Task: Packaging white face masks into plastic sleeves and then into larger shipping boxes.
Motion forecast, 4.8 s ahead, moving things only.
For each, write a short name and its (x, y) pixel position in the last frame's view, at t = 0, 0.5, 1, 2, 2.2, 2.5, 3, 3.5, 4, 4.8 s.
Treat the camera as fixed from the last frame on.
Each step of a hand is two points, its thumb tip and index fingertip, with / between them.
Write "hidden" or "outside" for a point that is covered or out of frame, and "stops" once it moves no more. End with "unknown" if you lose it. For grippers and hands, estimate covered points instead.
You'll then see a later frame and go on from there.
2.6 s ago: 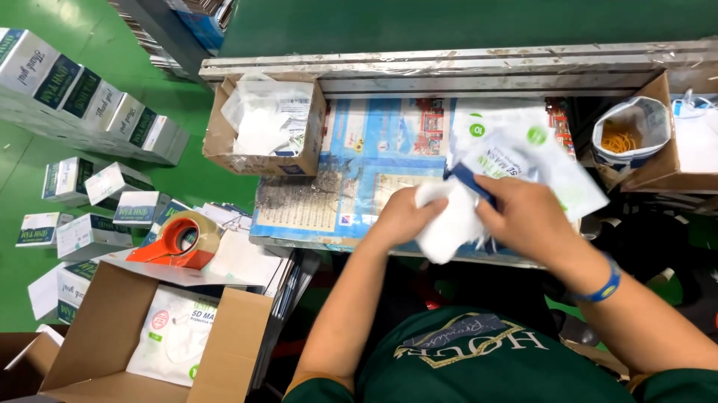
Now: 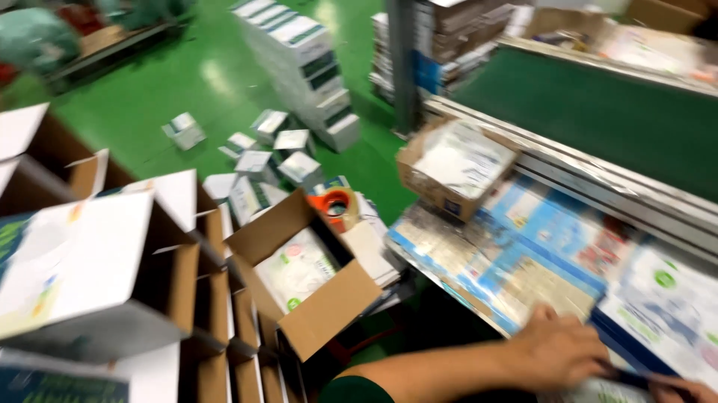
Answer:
white and blue plastic mask pouch: (615, 387) (544, 223) (549, 224) (566, 233) stops
stack of white face masks: hidden outside outside outside (623, 313) (582, 340) (619, 384) outside outside (622, 333)
white and blue plastic mask pouch: (668, 305) (668, 305) (668, 305) (668, 305) (668, 305) (668, 305) (668, 305) (692, 341) (717, 342) outside
left hand: (597, 375)/(593, 366) (563, 264)/(566, 228) (561, 258)/(555, 227) (642, 287)/(649, 237) (551, 329)/(560, 273) (538, 345)/(546, 301) (555, 375)/(567, 352) outside outside (597, 347)/(613, 348)
right hand: (657, 382)/(654, 380) (669, 298)/(705, 267) outside (676, 302)/(678, 272) (575, 344)/(583, 313) (540, 353)/(555, 321) outside/(605, 384) (668, 391)/(676, 387) (676, 364)/(665, 346) (625, 358)/(642, 325)

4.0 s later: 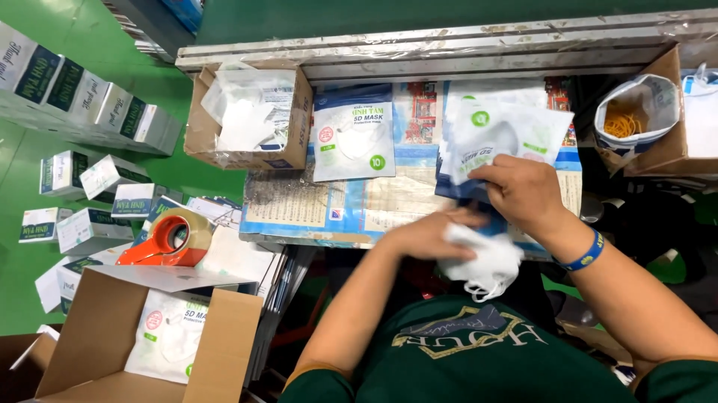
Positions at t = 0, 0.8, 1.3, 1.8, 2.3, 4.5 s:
stack of white face masks: (482, 260) (426, 207) hidden hidden hidden hidden
white and blue plastic mask pouch: (503, 146) (511, 158) (472, 252) (477, 264) (379, 179) (350, 126)
left hand: (466, 258)/(466, 240) (434, 210)/(447, 198) (484, 261)/(494, 245) (448, 261)/(435, 223) (361, 132)/(370, 130) (435, 182)/(421, 154)
right hand: (487, 183)/(474, 173) (452, 209)/(448, 174) (460, 262)/(451, 207) (477, 255)/(470, 246) (481, 204)/(470, 187) (508, 173)/(540, 146)

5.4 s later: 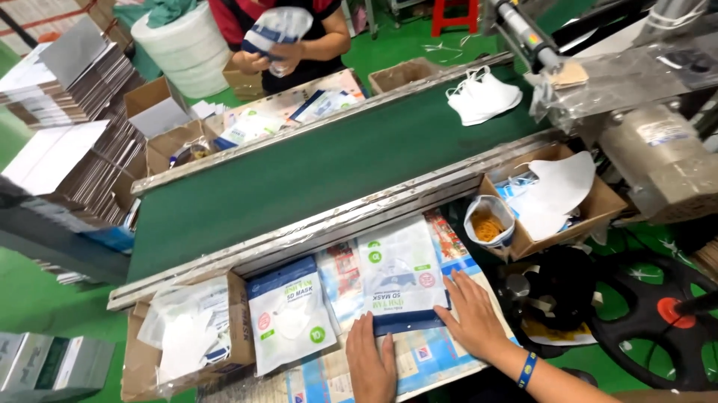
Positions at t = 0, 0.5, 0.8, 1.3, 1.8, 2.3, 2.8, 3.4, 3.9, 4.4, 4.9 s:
stack of white face masks: (484, 97) (484, 97) (484, 97) (365, 146) (323, 173) (366, 287) (394, 365) outside (441, 393) (418, 391) (376, 361)
white and blue plastic mask pouch: (402, 276) (402, 276) (402, 276) (402, 276) (402, 276) (402, 276) (402, 276) (402, 276) (400, 283) (402, 289) (441, 313)
left hand: (389, 337)/(367, 314) (386, 335)/(366, 313) (383, 335)/(363, 312) (373, 323)/(358, 304) (333, 179)/(306, 191) (375, 316)/(317, 265) (394, 383)/(365, 347) outside (432, 394)/(424, 363) (400, 391)/(406, 366) (389, 354)/(387, 345)
right hand: (437, 309)/(446, 277) (437, 307)/(446, 275) (437, 242)/(444, 206) (373, 165)/(381, 151) (344, 194)/(349, 176) (401, 291)/(382, 263) (404, 372)/(386, 338) (434, 342)/(428, 332) (423, 319)/(419, 308) (410, 323)/(398, 322) (397, 357)/(387, 327)

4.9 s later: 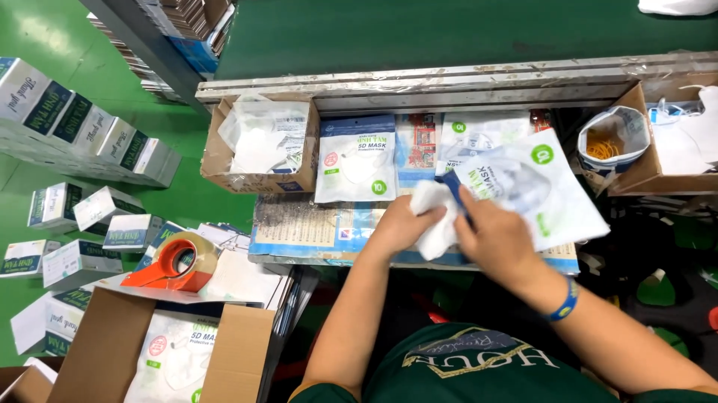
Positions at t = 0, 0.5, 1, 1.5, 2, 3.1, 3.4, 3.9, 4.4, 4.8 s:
white and blue plastic mask pouch: (525, 193) (479, 255) (512, 318) (505, 295) (499, 286) (353, 156) stops
left hand: (445, 221)/(444, 215) (458, 263)/(473, 252) (487, 336)/(480, 337) (488, 297)/(491, 287) (476, 277)/(478, 267) (383, 162)/(358, 133) (401, 173)/(376, 142) (451, 233)/(445, 210) (436, 234)/(430, 218) (430, 234)/(425, 219)
right hand: (458, 220)/(459, 190) (457, 300)/(441, 256) (486, 323)/(475, 298) (504, 290)/(496, 274) (501, 281)/(495, 273) (516, 229)/(527, 204) (508, 229)/(528, 202) (510, 225)/(545, 195) (509, 226)/(539, 200) (509, 228)/(536, 202)

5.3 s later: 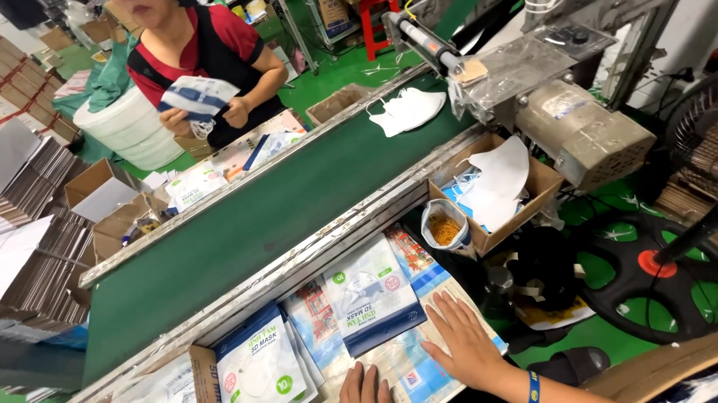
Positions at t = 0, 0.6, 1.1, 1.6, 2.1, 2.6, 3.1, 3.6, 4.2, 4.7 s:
stack of white face masks: (407, 111) (407, 111) (355, 149) (297, 199) (299, 207) (380, 365) (410, 376) outside (416, 381) (375, 385)
white and blue plastic mask pouch: (372, 294) (372, 294) (372, 294) (372, 294) (372, 294) (372, 294) (372, 294) (377, 300) (372, 304) (370, 316)
left hand: (389, 383)/(382, 375) (388, 384)/(376, 370) (401, 386)/(387, 374) (294, 230)/(277, 230) (309, 213)/(279, 210) (386, 387)/(315, 340) outside/(345, 361) outside/(372, 367) (415, 382)/(393, 338) (369, 379)/(368, 349)
right hand: (426, 345)/(429, 306) (423, 340)/(420, 297) (362, 170)/(374, 149) (320, 205)/(324, 187) (314, 207)/(320, 192) (406, 370)/(381, 343) outside/(398, 386) (407, 334)/(397, 326) (375, 318)/(365, 317) (382, 342)/(370, 325)

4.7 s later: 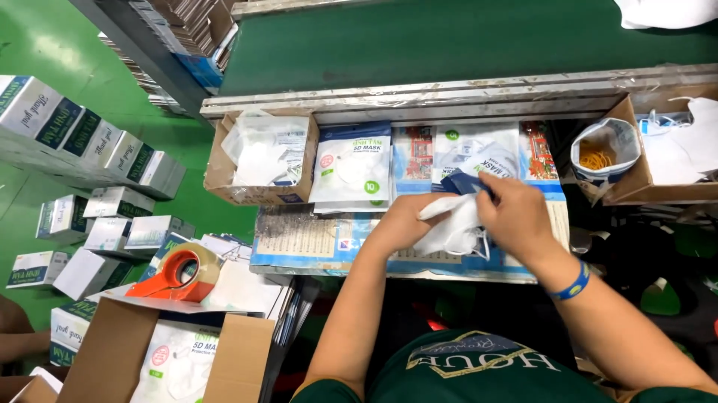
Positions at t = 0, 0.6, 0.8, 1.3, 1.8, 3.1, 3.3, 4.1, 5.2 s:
stack of white face masks: (453, 224) (431, 205) (431, 220) hidden hidden hidden hidden hidden hidden
white and blue plastic mask pouch: (482, 170) (487, 198) (494, 188) (488, 332) (474, 301) (359, 162) stops
stack of white face masks: hidden hidden hidden (583, 5) (583, 5) (471, 23) (474, 10) (497, 227) (484, 267)
white and blue plastic mask pouch: hidden (479, 152) (479, 152) (479, 152) (479, 152) (479, 152) (479, 152) (479, 152) (469, 169)
left hand: (446, 218)/(460, 196) (446, 215)/(443, 206) (448, 221)/(456, 212) (492, 348)/(508, 333) (449, 269)/(448, 263) (462, 50)/(430, 59) (471, 48)/(442, 33) (462, 234)/(458, 204) (478, 258)/(479, 210)
right hand: (480, 197)/(477, 177) (452, 235)/(446, 203) (463, 235)/(462, 201) (480, 324)/(463, 269) (476, 271)/(466, 262) (470, 70)/(486, 55) (473, 59)/(480, 44) (468, 248)/(472, 223) (497, 199)/(493, 186)

